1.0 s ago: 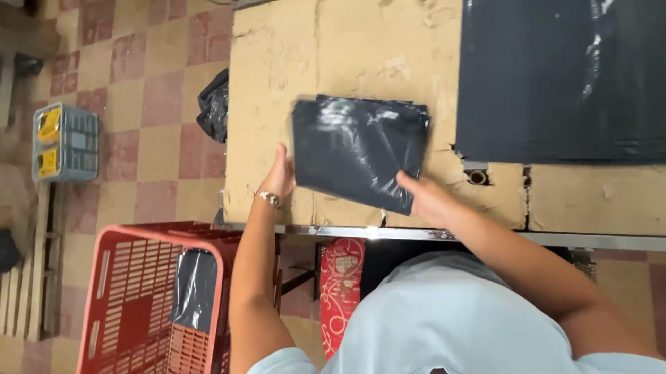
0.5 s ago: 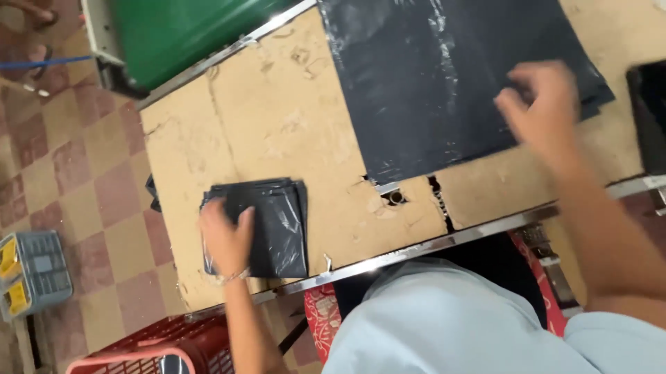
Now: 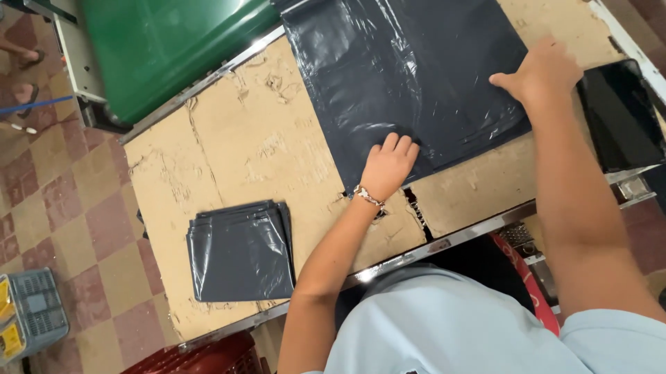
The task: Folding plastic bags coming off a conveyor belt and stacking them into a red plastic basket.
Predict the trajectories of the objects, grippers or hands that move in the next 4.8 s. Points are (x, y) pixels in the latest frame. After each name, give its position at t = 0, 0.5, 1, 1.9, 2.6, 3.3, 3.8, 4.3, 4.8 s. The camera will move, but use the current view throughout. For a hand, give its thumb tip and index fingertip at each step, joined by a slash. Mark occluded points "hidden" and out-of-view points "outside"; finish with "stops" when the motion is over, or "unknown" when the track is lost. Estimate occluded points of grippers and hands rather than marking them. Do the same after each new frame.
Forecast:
black plastic bag: (406, 78) (402, 62) (385, 67) (374, 99) (383, 103) (396, 137) (389, 137) (441, 131) (454, 116)
left hand: (402, 146)/(406, 156) (422, 192)/(406, 160) (357, 241)/(347, 234) (300, 170)/(300, 161) (393, 133)/(377, 108) (273, 115)/(288, 130) (337, 213)/(330, 214) (367, 101)/(393, 138) (394, 103)/(373, 95)
right hand: (491, 75)/(550, 41) (488, 91)/(527, 73) (542, 125)/(514, 92) outside (392, 4)/outside (479, 134)/(458, 142) (404, 213)/(382, 181) (466, 187)/(476, 214) (487, 150)/(462, 151)

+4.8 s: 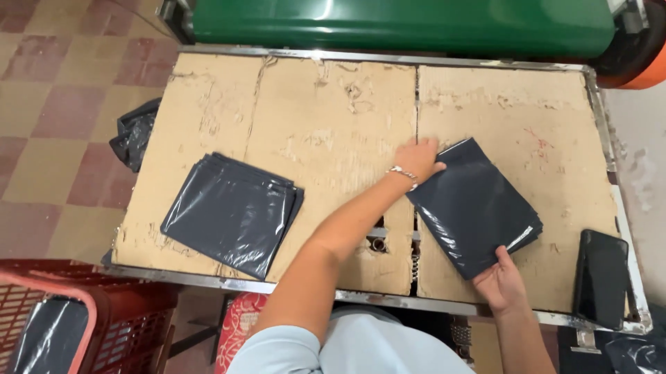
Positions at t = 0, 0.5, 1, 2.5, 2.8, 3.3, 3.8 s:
stack of folded black plastic bags: (232, 214) (232, 214) hidden (50, 298) outside (78, 345) (77, 347)
black plastic bag: (475, 206) (470, 216) (225, 211) (42, 296) outside (67, 351) (66, 351)
left hand: (445, 166)/(432, 150) (443, 183)/(442, 171) (164, 188)/(149, 191) outside outside outside outside
right hand: (500, 244)/(477, 235) (495, 248)/(497, 234) (272, 217)/(274, 199) (80, 259)/(47, 236) outside (76, 330)/(63, 310) (64, 343)/(63, 307)

